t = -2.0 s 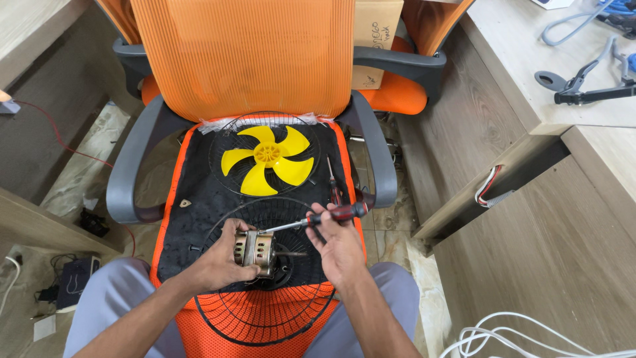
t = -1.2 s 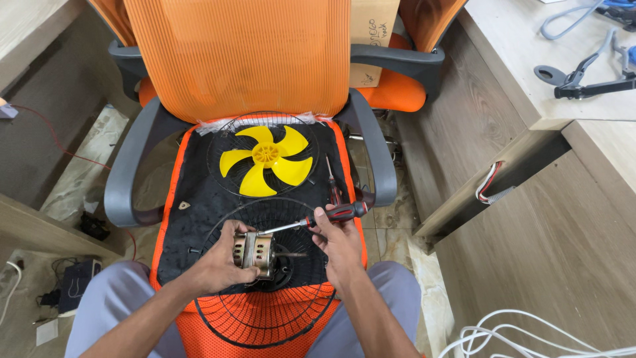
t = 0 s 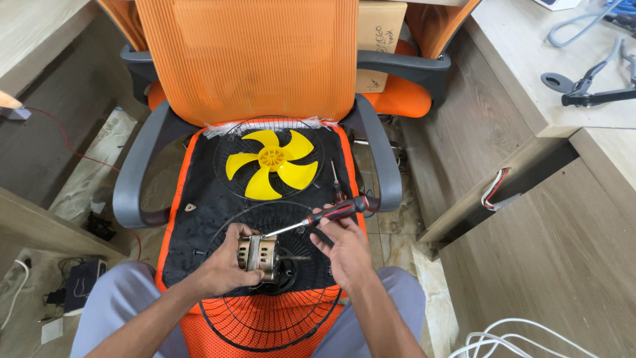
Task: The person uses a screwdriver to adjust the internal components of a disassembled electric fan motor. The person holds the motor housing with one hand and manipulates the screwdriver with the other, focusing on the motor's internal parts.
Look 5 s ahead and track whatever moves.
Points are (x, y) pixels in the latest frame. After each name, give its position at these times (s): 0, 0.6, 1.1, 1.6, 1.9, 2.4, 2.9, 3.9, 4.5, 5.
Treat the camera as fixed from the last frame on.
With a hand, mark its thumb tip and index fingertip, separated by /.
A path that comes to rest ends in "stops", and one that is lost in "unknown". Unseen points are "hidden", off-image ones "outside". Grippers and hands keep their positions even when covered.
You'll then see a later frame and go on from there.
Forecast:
large red and black screwdriver: (316, 220) (318, 224) (321, 221) (324, 220) (322, 218) (326, 222) (326, 227) (329, 227) (333, 228) (325, 231)
left hand: (259, 275)/(252, 235) (259, 274)/(251, 235) (259, 275)/(252, 236) (263, 279)/(258, 235) (263, 279)/(259, 234) (263, 277)/(258, 234) (265, 279)/(259, 234) (273, 255)/(261, 227) (277, 254)/(260, 228) (266, 246)/(253, 232)
right hand: (325, 218)/(327, 211) (319, 221)/(331, 211) (319, 219)/(328, 211) (319, 214)/(323, 212) (313, 217)/(326, 207) (312, 221)/(325, 217) (327, 223)/(339, 216) (337, 223)/(349, 217) (340, 224)/(352, 216) (337, 226)/(343, 223)

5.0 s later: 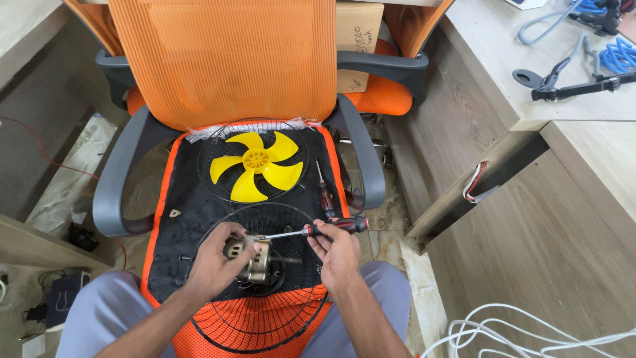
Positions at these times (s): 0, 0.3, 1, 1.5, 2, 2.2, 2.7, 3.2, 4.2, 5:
large red and black screwdriver: (313, 231) (308, 231) (304, 232) (298, 229) (294, 228) (294, 226) (297, 227) (295, 230) (302, 235) (300, 230)
left hand: (254, 248)/(241, 235) (248, 245)/(239, 237) (247, 244)/(237, 238) (242, 244)/(232, 240) (238, 243)/(232, 233) (237, 244)/(233, 233) (266, 273)/(247, 229) (256, 276)/(249, 236) (258, 288)/(257, 243) (256, 279)/(261, 233)
right hand: (324, 225)/(331, 221) (318, 225)/(326, 219) (314, 227)/(323, 222) (307, 227)/(319, 217) (309, 221)/(309, 218) (315, 212)/(309, 212) (317, 218)/(326, 201) (308, 215)/(325, 206) (321, 211)/(333, 216) (320, 211)/(326, 209)

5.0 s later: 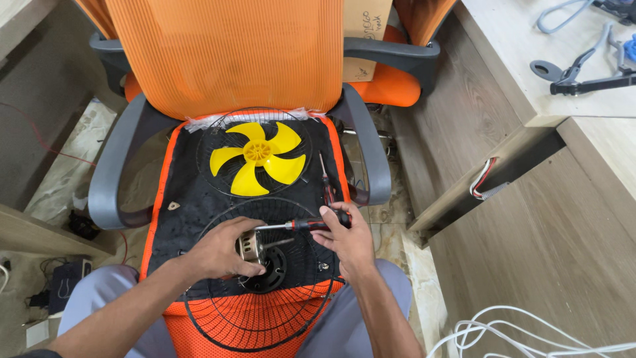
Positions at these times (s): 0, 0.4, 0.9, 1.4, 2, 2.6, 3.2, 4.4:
left hand: (257, 274)/(262, 226) (259, 275)/(263, 228) (258, 277)/(262, 226) (255, 280)/(263, 226) (253, 278)/(267, 223) (246, 283)/(259, 234) stops
right hand: (323, 206)/(329, 203) (322, 215)/(329, 202) (321, 216)/(327, 208) (322, 216)/(330, 205) (321, 210)/(334, 192) (319, 214)/(330, 198) (317, 215)/(330, 202) (322, 213)/(333, 191)

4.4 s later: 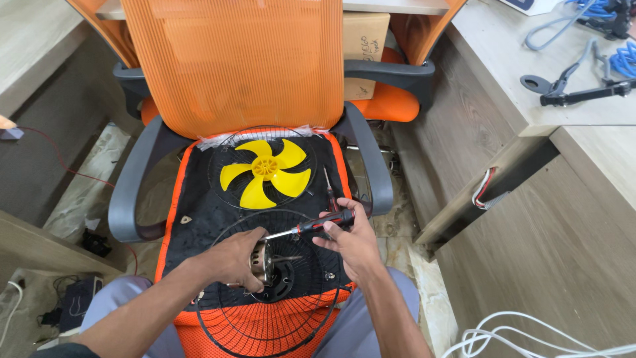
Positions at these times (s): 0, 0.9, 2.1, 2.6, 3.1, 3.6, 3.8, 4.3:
left hand: (256, 292)/(265, 243) (256, 294)/(264, 241) (258, 295)/(267, 224) (254, 292)/(252, 242) (255, 295)/(259, 243) (256, 295)/(257, 237) (256, 297)/(265, 239) (256, 297)/(265, 241)
right hand: (328, 224)/(338, 203) (326, 221)/(343, 204) (320, 215)/(337, 215) (317, 224)/(327, 211) (328, 215)/(335, 208) (337, 205)/(344, 199) (334, 206)/(341, 201) (333, 208)/(339, 203)

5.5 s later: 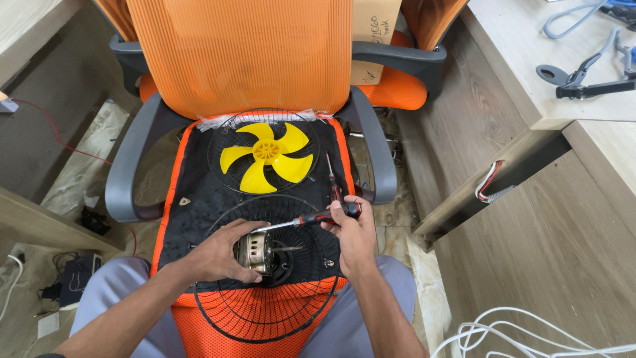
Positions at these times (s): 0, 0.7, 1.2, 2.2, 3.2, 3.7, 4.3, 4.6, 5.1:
left hand: (254, 281)/(268, 226) (254, 282)/(268, 225) (250, 280)/(258, 218) (246, 279)/(258, 223) (246, 279)/(259, 226) (247, 279)/(260, 224) (251, 281)/(265, 224) (244, 281)/(267, 224) (228, 274)/(268, 222)
right hand: (336, 200)/(343, 195) (334, 202)/(344, 190) (341, 198)/(336, 196) (321, 211)/(329, 202) (318, 211)/(327, 192) (314, 199)/(329, 194) (332, 194)/(343, 191) (337, 193)/(346, 192) (341, 194)/(347, 192)

